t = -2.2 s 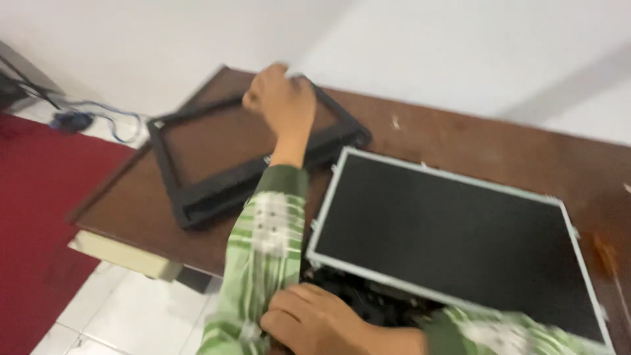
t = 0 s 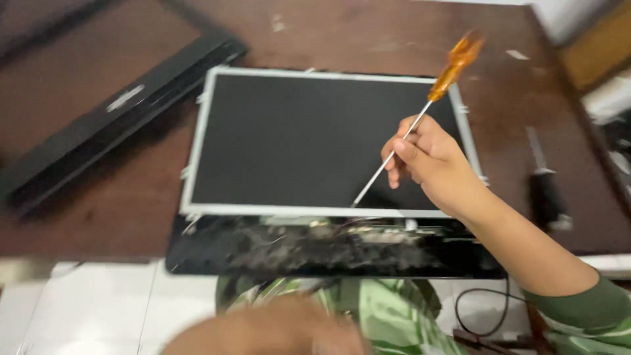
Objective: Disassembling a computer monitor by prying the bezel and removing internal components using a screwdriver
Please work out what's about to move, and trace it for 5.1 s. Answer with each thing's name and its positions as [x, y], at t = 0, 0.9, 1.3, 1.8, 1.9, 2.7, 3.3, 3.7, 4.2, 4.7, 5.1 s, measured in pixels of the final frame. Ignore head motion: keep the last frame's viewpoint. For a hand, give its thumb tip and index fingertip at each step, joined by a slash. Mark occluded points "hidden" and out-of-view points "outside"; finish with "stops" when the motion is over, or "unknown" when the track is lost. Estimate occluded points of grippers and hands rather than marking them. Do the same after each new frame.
orange-handled screwdriver: [426, 106] [110, 177] [98, 172] [386, 175] [432, 210] [455, 269] [453, 241] [455, 243] stops
small black wired speaker: hidden hidden hidden [359, 253] [359, 253] [359, 253] [359, 253] [359, 253] [359, 253] [328, 249] [301, 246]
right hand: [396, 142]/[401, 137] [194, 186]/[190, 176] [196, 176]/[203, 163] [400, 199]/[401, 193] [428, 233]/[429, 223] [437, 271]/[428, 263] [438, 248]/[431, 252] [441, 250]/[433, 253] [442, 253]/[436, 254] stops

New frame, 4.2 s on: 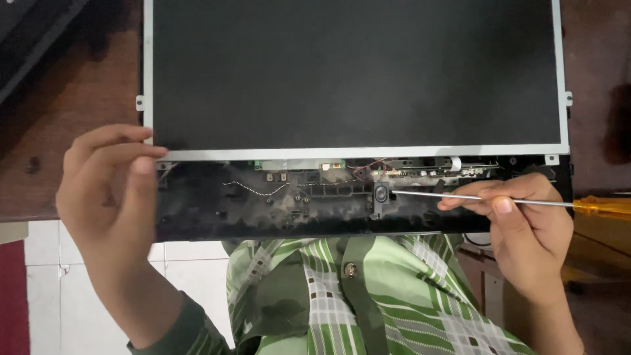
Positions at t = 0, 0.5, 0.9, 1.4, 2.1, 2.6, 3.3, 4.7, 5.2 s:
orange-handled screwdriver: [545, 203] [543, 207] [546, 206] [562, 201] [558, 198] stops
small black wired speaker: [381, 194] [343, 193] [309, 192] [261, 190] [262, 242] [294, 195] hidden hidden hidden
left hand: [150, 157]/[165, 156] [397, 203]/[379, 190] [356, 207]/[373, 204] [269, 191]/[282, 167] [268, 253]/[279, 228] [298, 196]/[309, 177] [315, 178]/[295, 192] [297, 184]/[312, 175] [296, 179]/[328, 165]
right hand: [499, 200]/[489, 200] [494, 203]/[484, 203] [499, 206]/[487, 206] [525, 201]/[506, 199] [524, 198]/[504, 196] [524, 198]/[505, 196] [522, 199]/[504, 197] [518, 199]/[501, 197] [517, 199]/[501, 197]

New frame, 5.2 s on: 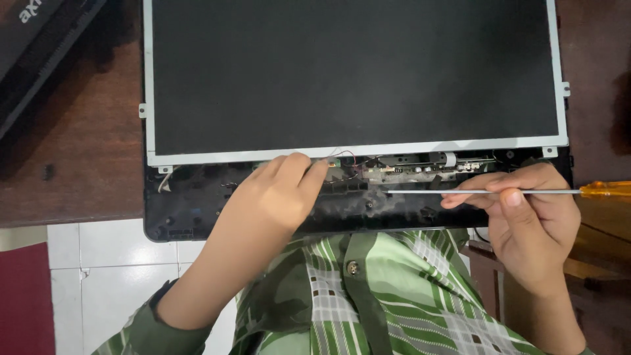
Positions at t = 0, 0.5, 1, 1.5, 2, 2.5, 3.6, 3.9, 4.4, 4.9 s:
left hand: [288, 179]/[318, 164] [295, 178]/[311, 172] [281, 161]/[297, 163] [273, 183]/[299, 167] [285, 184]/[306, 182] [299, 176]/[316, 169] [302, 178]/[312, 178] [296, 178]/[309, 183] stops

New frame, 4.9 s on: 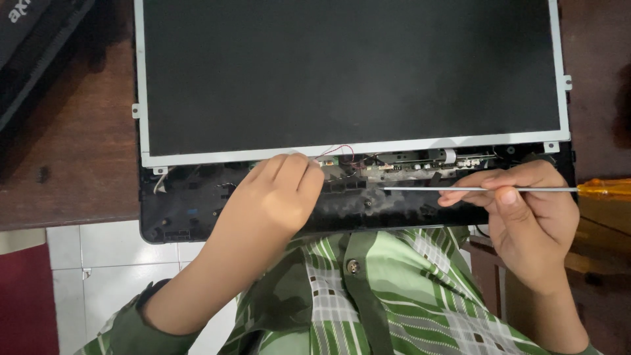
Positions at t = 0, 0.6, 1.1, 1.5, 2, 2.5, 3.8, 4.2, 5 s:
small black wired speaker: hidden hidden hidden hidden hidden [251, 173] [349, 187] [354, 189] [363, 194]
left hand: [289, 178]/[307, 184] [286, 177]/[304, 186] [295, 177]/[312, 170] [288, 181]/[290, 197] [286, 185]/[322, 171] [243, 175]/[230, 172] [346, 195]/[345, 188] [361, 194]/[359, 199] [356, 203]/[344, 188]
right hand: [505, 190]/[488, 186] [504, 189]/[488, 186] [502, 189]/[489, 188] [504, 190]/[490, 187] [502, 191]/[488, 187] [499, 189]/[487, 187] [512, 190]/[498, 186] [511, 190]/[495, 185] [524, 188]/[513, 178]

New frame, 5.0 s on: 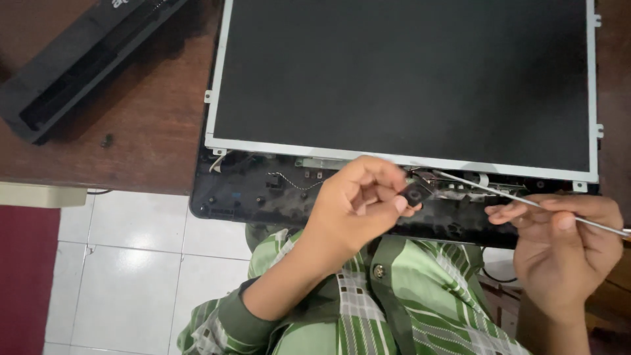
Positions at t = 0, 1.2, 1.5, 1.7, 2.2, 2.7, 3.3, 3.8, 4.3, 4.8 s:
small black wired speaker: [412, 197] [401, 191] [400, 192] [393, 187] [398, 191] hidden hidden hidden hidden hidden
left hand: [404, 206]/[396, 189] [391, 190]/[406, 179] [389, 190]/[403, 184] [385, 183]/[393, 179] [385, 191]/[398, 179] [364, 194]/[397, 184] [382, 197]/[398, 185] [389, 195]/[409, 182] [385, 199]/[406, 185] [389, 202]/[406, 193]
right hand: [561, 217]/[550, 207] [544, 218]/[527, 211] stops

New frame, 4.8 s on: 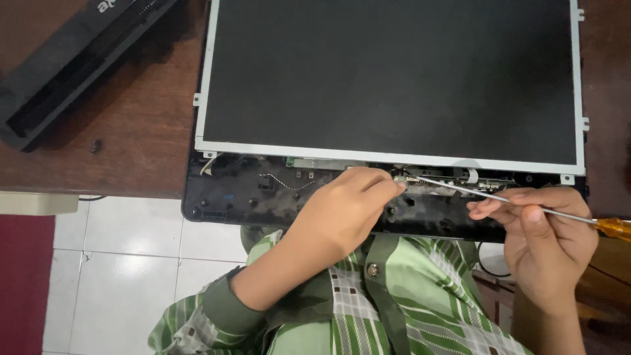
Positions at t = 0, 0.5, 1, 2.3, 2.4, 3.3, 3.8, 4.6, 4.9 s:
orange-handled screwdriver: [568, 215] [565, 215] [569, 216] [562, 216] [564, 217] [601, 216] [621, 264] [532, 235] [557, 233]
small black wired speaker: hidden [396, 189] hidden [385, 187] [381, 181] [356, 236] [473, 213] [488, 217] [491, 220]
left hand: [380, 199]/[397, 190] [381, 196]/[396, 186] [364, 197]/[400, 185] [371, 185]/[392, 168] [367, 181]/[384, 161] [363, 239]/[370, 235] [473, 226]/[471, 213] [401, 166]/[412, 160] [376, 176]/[389, 167]
right hand: [530, 208]/[515, 202] [529, 210]/[513, 203] [530, 211]/[513, 204] [524, 210]/[510, 204] [526, 210]/[511, 203] [592, 216]/[584, 206] [607, 246]/[563, 219] [472, 224]/[521, 236] [493, 227]/[541, 231]

